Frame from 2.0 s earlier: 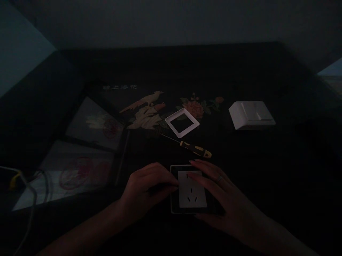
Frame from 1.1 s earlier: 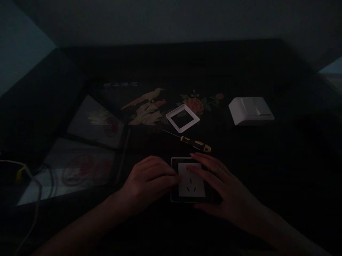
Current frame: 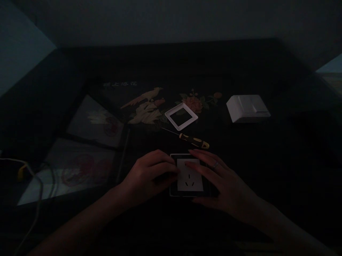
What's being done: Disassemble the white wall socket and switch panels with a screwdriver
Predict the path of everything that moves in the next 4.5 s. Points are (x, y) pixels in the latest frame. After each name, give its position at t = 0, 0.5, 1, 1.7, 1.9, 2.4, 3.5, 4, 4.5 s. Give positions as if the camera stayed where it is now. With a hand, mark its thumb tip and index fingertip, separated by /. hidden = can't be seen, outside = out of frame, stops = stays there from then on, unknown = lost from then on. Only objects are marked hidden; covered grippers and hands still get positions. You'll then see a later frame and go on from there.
yellow and black screwdriver: (191, 140) (191, 140) (191, 140) (194, 141) (190, 132) (126, 143) hidden hidden (178, 187)
left hand: (176, 172)/(179, 173) (175, 172)/(178, 169) (174, 171)/(176, 165) (198, 146)/(207, 141) (194, 137)/(202, 131) (105, 135)/(90, 109) unknown

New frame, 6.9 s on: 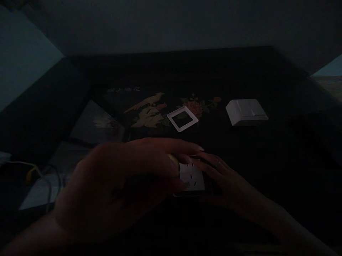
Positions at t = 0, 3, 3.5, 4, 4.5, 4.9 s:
yellow and black screwdriver: hidden (175, 167) (172, 165) (169, 171) (172, 161) (175, 152)
white five-hole wall socket with base: (191, 176) (191, 176) (191, 175) (191, 175) (191, 185) (192, 176)

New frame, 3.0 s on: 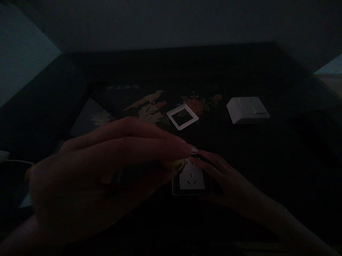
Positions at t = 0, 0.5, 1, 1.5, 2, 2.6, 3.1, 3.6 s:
yellow and black screwdriver: (174, 165) (170, 164) (168, 169) (171, 159) (173, 150) (176, 167) (176, 162) hidden
white five-hole wall socket with base: (191, 174) (191, 174) (191, 173) (191, 183) (192, 174) stops
left hand: (167, 164)/(182, 149) (169, 165)/(182, 153) (162, 167)/(179, 156) (176, 180)/(203, 180) (171, 168)/(195, 160) (173, 173)/(189, 157) (172, 168)/(192, 149) unknown

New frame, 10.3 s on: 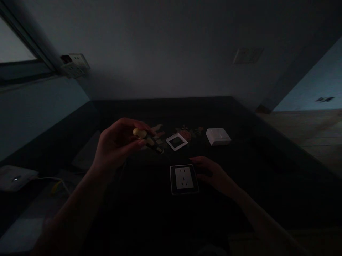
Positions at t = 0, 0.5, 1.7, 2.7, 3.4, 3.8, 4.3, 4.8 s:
yellow and black screwdriver: (153, 144) (172, 144) (177, 156) stops
white square socket cover frame: (177, 142) (177, 142) (177, 142) (179, 141) (182, 132) (191, 125) (190, 121) (190, 122)
left hand: (149, 143)/(145, 130) (169, 142)/(163, 140) (171, 158)/(173, 154) unknown
right hand: (194, 176)/(190, 161) (199, 157)/(194, 152) (189, 155)/(188, 150) (183, 144)/(181, 138) (187, 134)/(187, 135) (196, 128)/(193, 127) (202, 126)/(195, 128) (202, 126)/(198, 125)

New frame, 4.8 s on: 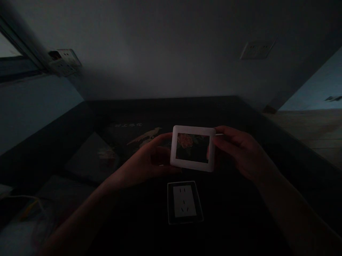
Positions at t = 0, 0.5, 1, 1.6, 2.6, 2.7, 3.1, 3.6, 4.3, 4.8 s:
white square socket cover frame: (193, 148) (195, 165) (187, 140) (188, 143) (185, 198) stops
left hand: (176, 173)/(178, 137) (180, 165)/(184, 157) (176, 149)/(173, 143) (178, 156)/(175, 145) (181, 227)/(176, 182) (181, 229)/(176, 182) (178, 230)/(175, 184) (177, 229)/(175, 184) stops
right hand: (209, 139)/(202, 136) (198, 147)/(190, 148) (195, 170)/(200, 121) (196, 164)/(198, 121) (198, 220)/(191, 182) (198, 220)/(191, 182) (197, 221)/(189, 182) (197, 222)/(188, 184) (194, 220)/(187, 184) (194, 227)/(188, 183)

